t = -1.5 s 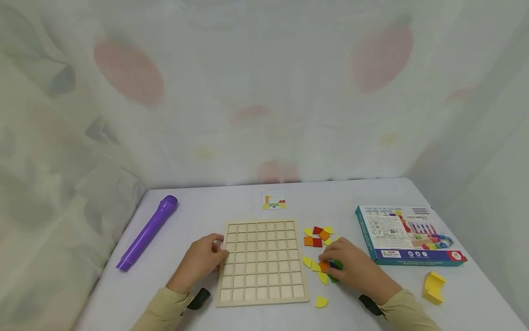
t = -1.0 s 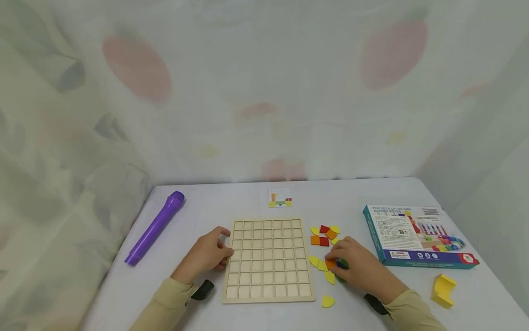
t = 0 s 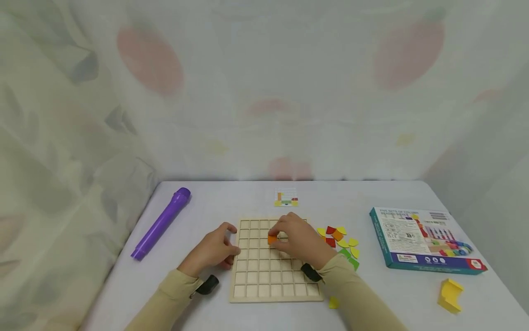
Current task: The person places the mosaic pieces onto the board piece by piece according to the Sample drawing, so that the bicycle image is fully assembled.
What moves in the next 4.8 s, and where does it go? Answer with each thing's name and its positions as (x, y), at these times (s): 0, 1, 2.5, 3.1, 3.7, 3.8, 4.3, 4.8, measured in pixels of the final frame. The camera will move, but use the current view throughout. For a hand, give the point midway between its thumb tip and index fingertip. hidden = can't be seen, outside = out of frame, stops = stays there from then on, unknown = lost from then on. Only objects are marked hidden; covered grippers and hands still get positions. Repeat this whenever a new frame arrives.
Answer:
orange square tile: (272, 240) (253, 242) stops
orange square tile: (338, 235) (338, 235) (338, 235) (337, 235) (337, 234) (338, 234) (338, 234) (293, 237)
right hand: (265, 244) (247, 245) (325, 240) (331, 239) (333, 239) (333, 239) (333, 238) (287, 241)

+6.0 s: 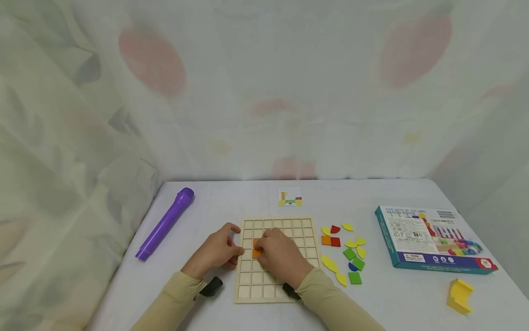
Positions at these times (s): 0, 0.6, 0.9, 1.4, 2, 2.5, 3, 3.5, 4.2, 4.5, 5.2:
orange square tile: (326, 241) (326, 241) (326, 241) (326, 238) (326, 240) (326, 242) (326, 242) (301, 248) (257, 264) stops
right hand: (251, 255) (252, 255) (266, 247) (314, 240) (321, 243) (321, 245) (321, 245) (296, 251) (252, 266) stops

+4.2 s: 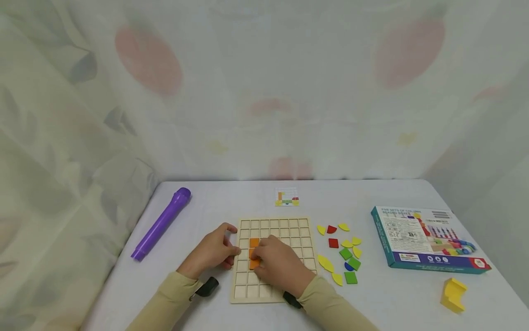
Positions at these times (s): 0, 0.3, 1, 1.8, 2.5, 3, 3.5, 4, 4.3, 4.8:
yellow quarter-circle tile: (329, 267) (329, 267) (329, 267) (329, 267) (330, 264) (330, 262) (316, 251) (272, 241) (266, 242) (264, 242)
right hand: (249, 267) (247, 268) (247, 269) (255, 262) (313, 266) (323, 268) (308, 255) (265, 244) (258, 244) (256, 244)

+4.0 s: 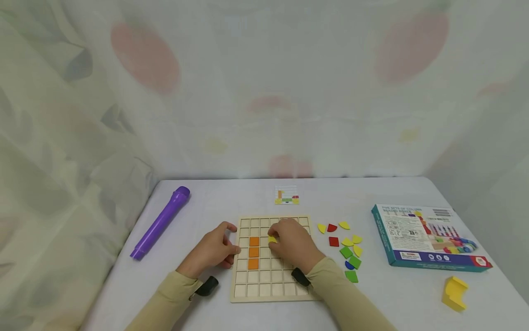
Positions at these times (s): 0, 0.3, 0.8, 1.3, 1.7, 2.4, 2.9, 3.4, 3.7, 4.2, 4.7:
right hand: (265, 243) (258, 243) (256, 243) (256, 245) (256, 244) (294, 231) (314, 228) (316, 230) (317, 231) (316, 232) (310, 235)

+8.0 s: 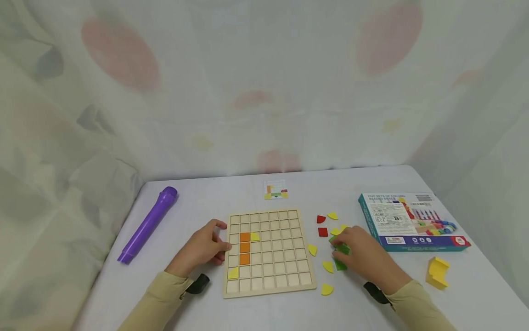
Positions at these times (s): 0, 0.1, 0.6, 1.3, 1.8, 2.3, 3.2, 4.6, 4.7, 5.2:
yellow quarter-circle tile: (345, 227) (345, 227) (345, 227) (345, 227) (345, 227) (343, 226) (337, 222) (244, 270) stops
right hand: (327, 254) (330, 258) (348, 258) (344, 249) (344, 244) (341, 235) (332, 226) (238, 274) stops

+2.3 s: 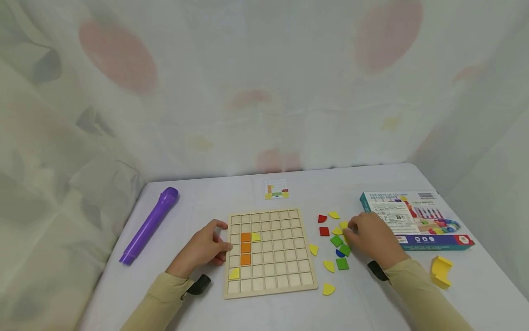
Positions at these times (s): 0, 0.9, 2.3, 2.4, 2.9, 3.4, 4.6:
yellow quarter-circle tile: (344, 225) (338, 222) (244, 270) stops
right hand: (342, 234) (333, 225) (239, 274) (239, 275) (240, 276) (239, 276) (312, 250)

